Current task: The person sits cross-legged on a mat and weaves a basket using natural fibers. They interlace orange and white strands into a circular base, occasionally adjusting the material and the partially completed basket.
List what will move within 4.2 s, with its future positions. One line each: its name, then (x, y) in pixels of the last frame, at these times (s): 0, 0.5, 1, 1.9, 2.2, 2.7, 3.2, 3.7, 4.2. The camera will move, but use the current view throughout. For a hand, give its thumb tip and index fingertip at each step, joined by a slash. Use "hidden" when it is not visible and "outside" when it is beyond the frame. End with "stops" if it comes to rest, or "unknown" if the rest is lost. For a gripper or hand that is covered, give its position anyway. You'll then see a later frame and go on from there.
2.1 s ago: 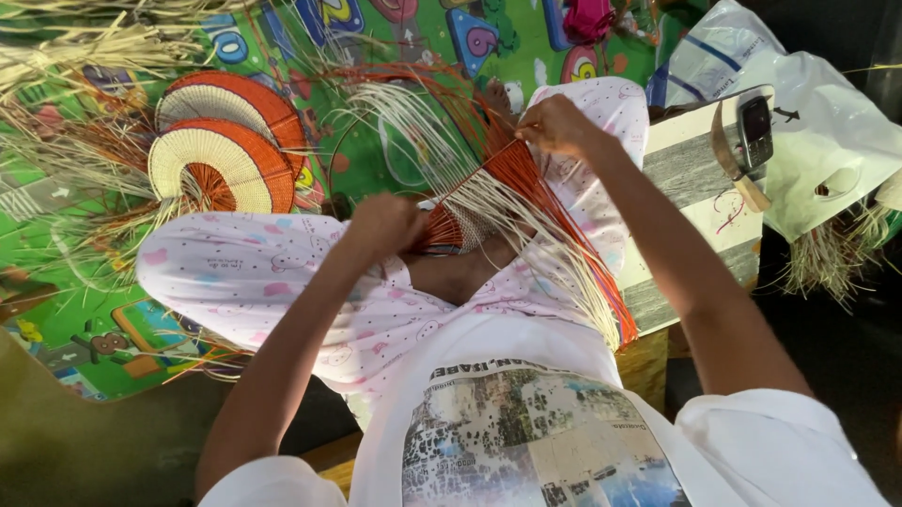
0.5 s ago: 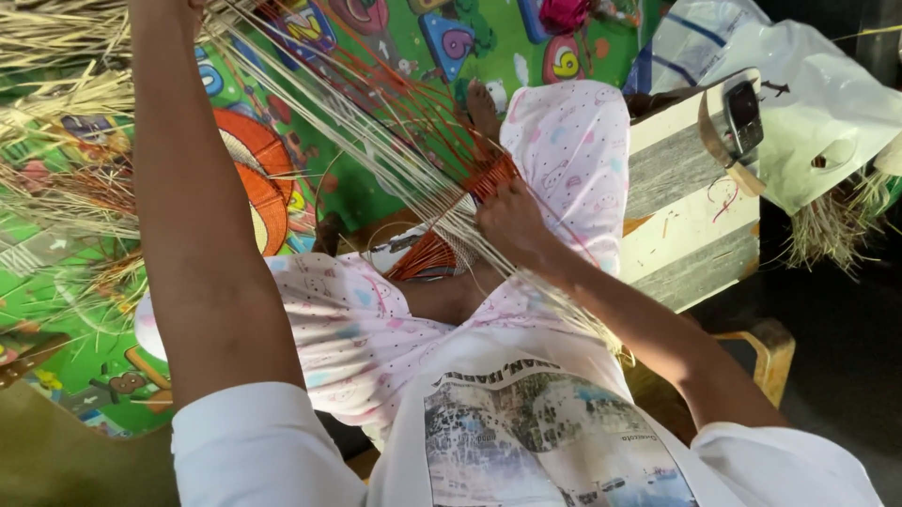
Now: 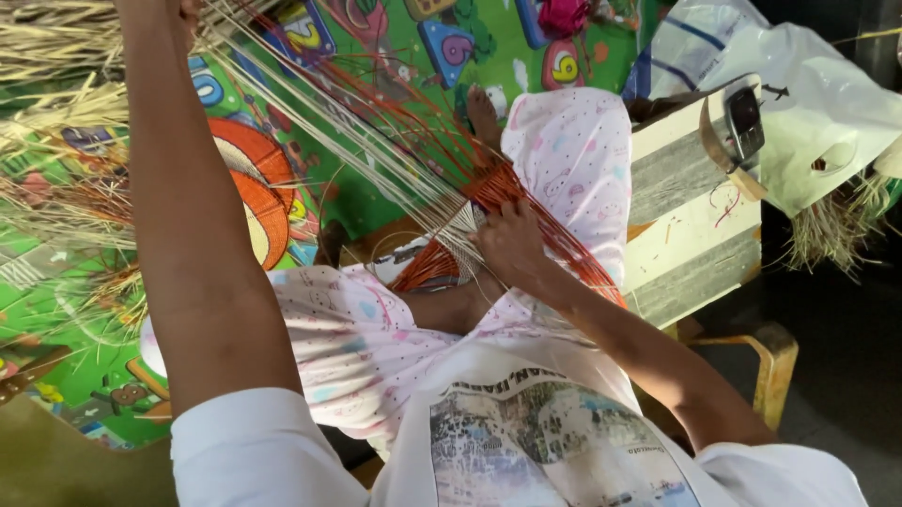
partly woven orange and white basket with loose strands: (458, 230) (440, 224) (429, 234) stops
right hand: (461, 233)/(489, 234) (453, 214)/(471, 208) (412, 225)/(411, 225) (422, 224)/(431, 228) (374, 198)/(384, 199) (415, 208)/(430, 214) (375, 220)/(394, 217) (410, 208)/(429, 203) (404, 218)/(428, 220)

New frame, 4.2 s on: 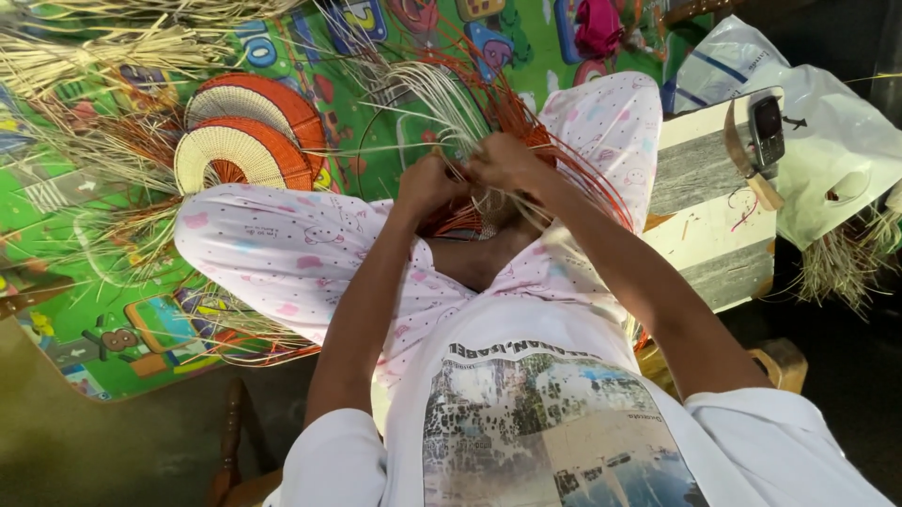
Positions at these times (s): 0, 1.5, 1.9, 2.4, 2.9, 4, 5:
right hand: (465, 178)/(487, 184) (465, 191)/(483, 179) (466, 178)/(473, 186) (478, 192)/(494, 191) (460, 146)/(483, 159) (476, 180)/(457, 177) (471, 162)/(480, 142)

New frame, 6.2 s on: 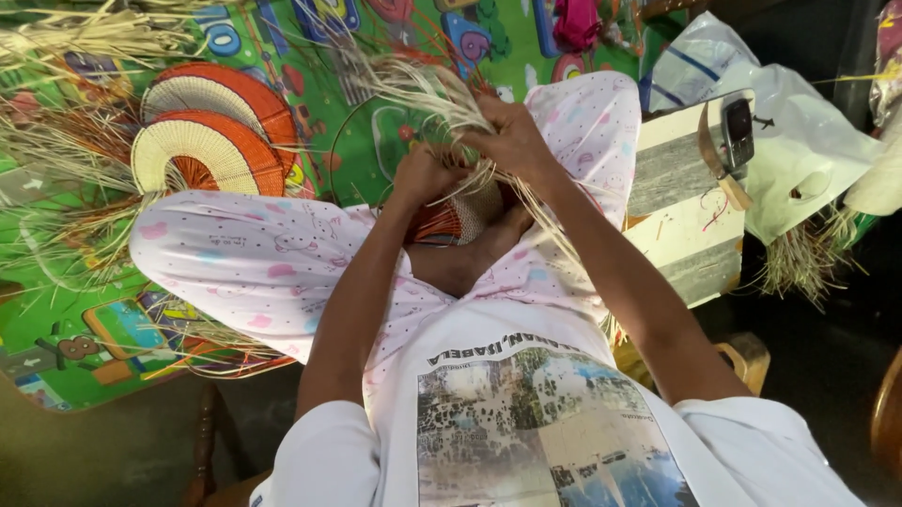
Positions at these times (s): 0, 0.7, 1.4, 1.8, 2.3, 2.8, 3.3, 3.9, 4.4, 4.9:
left hand: (476, 175)/(455, 172) (474, 175)/(455, 172) (466, 165)/(456, 161) (473, 168)/(455, 166) (469, 169)/(462, 169) (470, 155)/(449, 157) (476, 167)/(462, 174) (479, 165)/(457, 173) stops
right hand: (459, 144)/(461, 133) (460, 153)/(478, 150) (455, 161)/(468, 155) (459, 158)/(472, 162) (481, 179)/(497, 180) (453, 165)/(468, 162) (464, 137)/(471, 121) (470, 152)/(472, 132) (487, 173)/(498, 167) (468, 153)/(480, 138)

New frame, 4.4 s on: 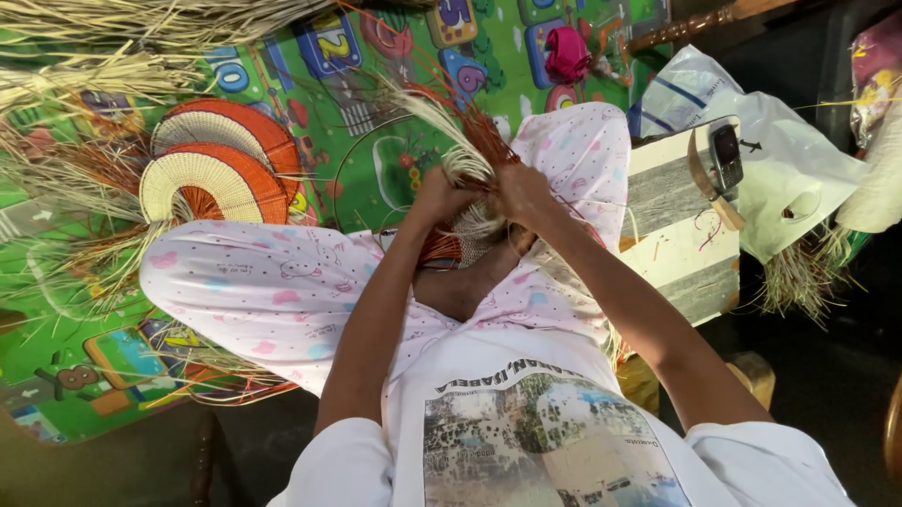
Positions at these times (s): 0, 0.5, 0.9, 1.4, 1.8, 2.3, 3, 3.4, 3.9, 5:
partly woven orange and white basket with loose strands: (472, 223) (471, 220) (470, 221) (474, 221) (473, 224) (472, 223) (466, 228) (478, 226) (499, 238) (494, 223)
left hand: (476, 185)/(454, 194) (479, 180)/(454, 191) (475, 182)/(456, 194) (479, 177)/(460, 195) (482, 181)/(462, 194) (485, 175)/(466, 188) (454, 171)/(449, 180) (395, 61)/(405, 82) (331, 9)/outside (519, 184)/(486, 185)
right hand: (487, 194)/(497, 188) (469, 175)/(479, 161) (469, 179)/(475, 165) (476, 174)/(483, 169) (488, 196)/(502, 195) (485, 187)/(501, 182) (471, 195)/(472, 177) (534, 215)/(532, 199) (624, 266)/(610, 229) (612, 216)/(613, 197)

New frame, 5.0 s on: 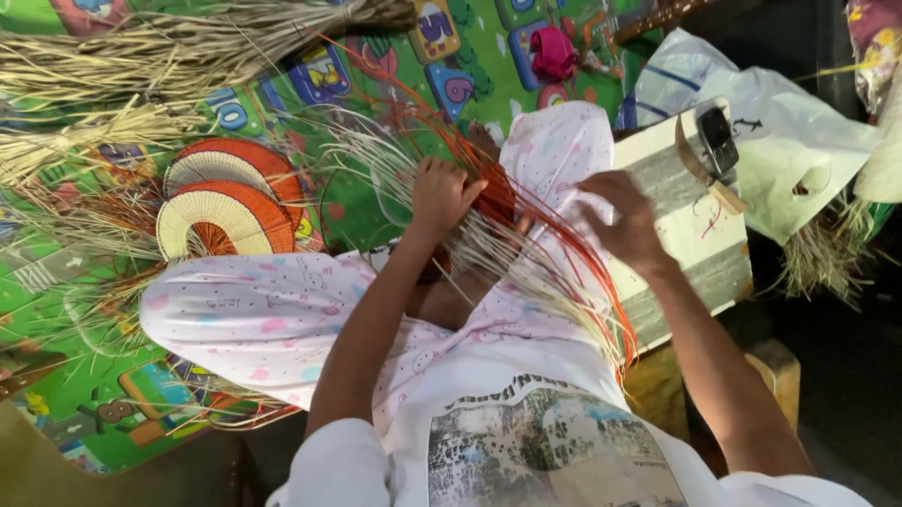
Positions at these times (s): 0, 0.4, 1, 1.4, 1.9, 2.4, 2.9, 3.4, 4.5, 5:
left hand: (489, 188)/(459, 192) (467, 187)/(462, 184) (467, 187)/(466, 182) (460, 182)/(461, 188) (465, 187)/(465, 183) (473, 187)/(467, 183) (472, 187)/(465, 187) (461, 186)/(456, 187) (471, 184)/(457, 193) (466, 178)/(448, 195)
right hand: (576, 209)/(574, 191) (485, 181)/(484, 175) (483, 184)/(491, 188) (456, 183)/(462, 172) (486, 191)/(499, 190) (459, 176)/(476, 183) (463, 171)/(475, 171) (453, 178)/(459, 168) (485, 186)/(499, 193) (448, 149)/(449, 139)

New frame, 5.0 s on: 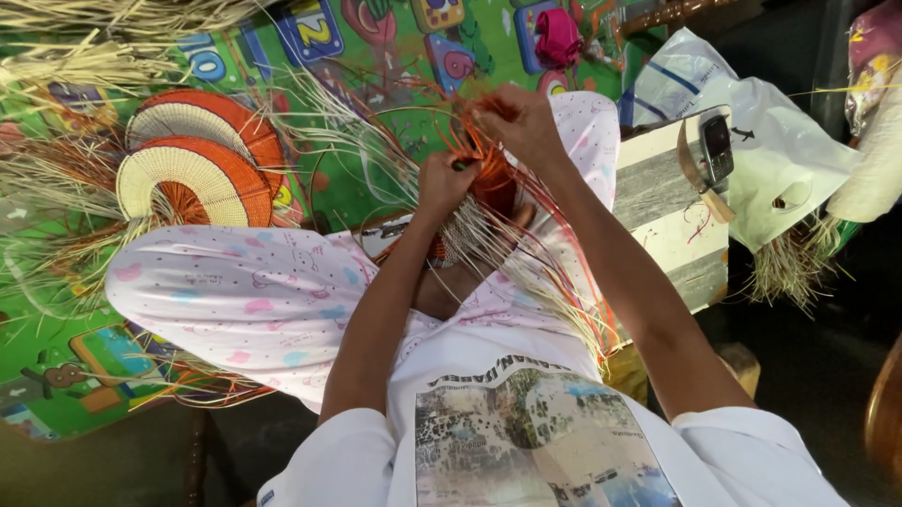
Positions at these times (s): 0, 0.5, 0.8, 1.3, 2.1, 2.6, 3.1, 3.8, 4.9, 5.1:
partly woven orange and white basket with loose strands: (465, 218) (463, 223) (466, 224) (463, 226) (463, 228) (464, 228) (464, 231) (462, 233) stops
left hand: (481, 166)/(461, 182) (484, 166)/(475, 177) (479, 172)/(472, 174) (478, 173)/(470, 179) (477, 166)/(464, 180) (485, 174)/(477, 174) (494, 174)/(484, 166) (482, 176)/(469, 179) (484, 173)/(481, 174) (498, 178)/(483, 176)
right hand: (471, 134)/(472, 124) (498, 185)/(511, 188) (467, 157)/(477, 169) (468, 153)/(479, 159) (467, 179)/(480, 166) (476, 152)/(494, 147) (485, 165)/(490, 162) (476, 176)/(489, 180) (476, 175)/(484, 165) (498, 188)/(506, 188)

